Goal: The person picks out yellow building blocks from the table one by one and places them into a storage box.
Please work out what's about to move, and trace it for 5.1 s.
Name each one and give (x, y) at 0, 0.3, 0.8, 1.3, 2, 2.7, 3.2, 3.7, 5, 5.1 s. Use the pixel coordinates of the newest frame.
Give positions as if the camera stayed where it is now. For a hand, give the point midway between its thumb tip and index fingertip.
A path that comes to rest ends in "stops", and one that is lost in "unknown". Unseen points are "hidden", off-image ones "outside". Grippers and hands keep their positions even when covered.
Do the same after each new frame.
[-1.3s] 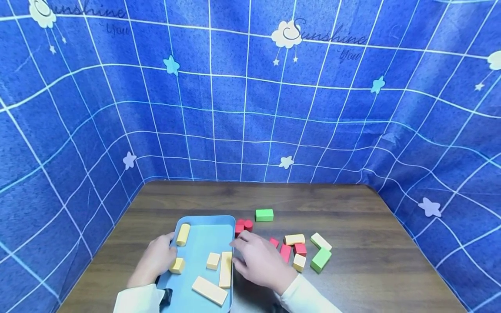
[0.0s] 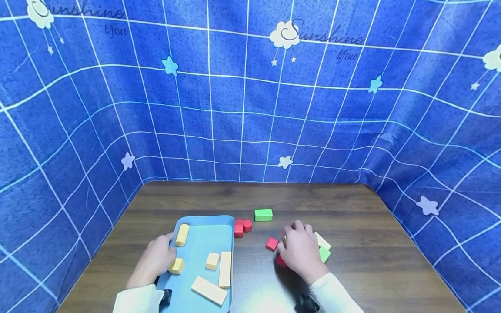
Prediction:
yellow cylinder block: (292, 238) (292, 238) (289, 238) (290, 238) (289, 234) (287, 232) (286, 234) (282, 233) (259, 236) (255, 238)
right hand: (277, 239) (280, 241) (283, 238) (284, 238) (283, 233) (279, 232) (280, 234) (272, 233) (254, 238) (251, 241)

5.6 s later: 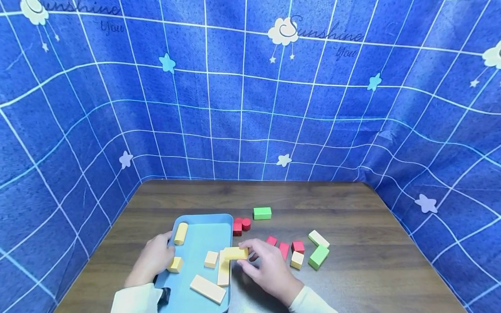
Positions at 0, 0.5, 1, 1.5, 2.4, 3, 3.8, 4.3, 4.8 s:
yellow cylinder block: (236, 253) (231, 259) (225, 265) (217, 283) (214, 296) (214, 298) (214, 298) (214, 298) (203, 306)
right hand: (236, 256) (230, 261) (224, 267) (217, 284) (215, 294) (214, 295) (215, 296) stops

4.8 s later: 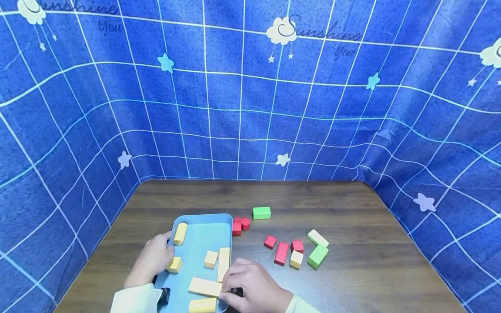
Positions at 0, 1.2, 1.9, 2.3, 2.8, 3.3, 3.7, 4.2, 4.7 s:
right hand: (217, 297) (224, 290) (236, 283) (247, 275) (261, 264) (274, 258) (279, 261) stops

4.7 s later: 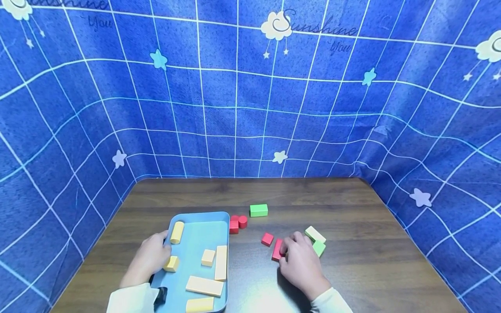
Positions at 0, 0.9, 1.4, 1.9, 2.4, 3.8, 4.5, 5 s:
small yellow cube block: hidden (283, 248) (278, 249) (268, 252) (247, 254) (210, 273) (205, 274) (204, 276)
right hand: (279, 257) (270, 245) (265, 249) (255, 253) (233, 254) (203, 275) (200, 277) (199, 278)

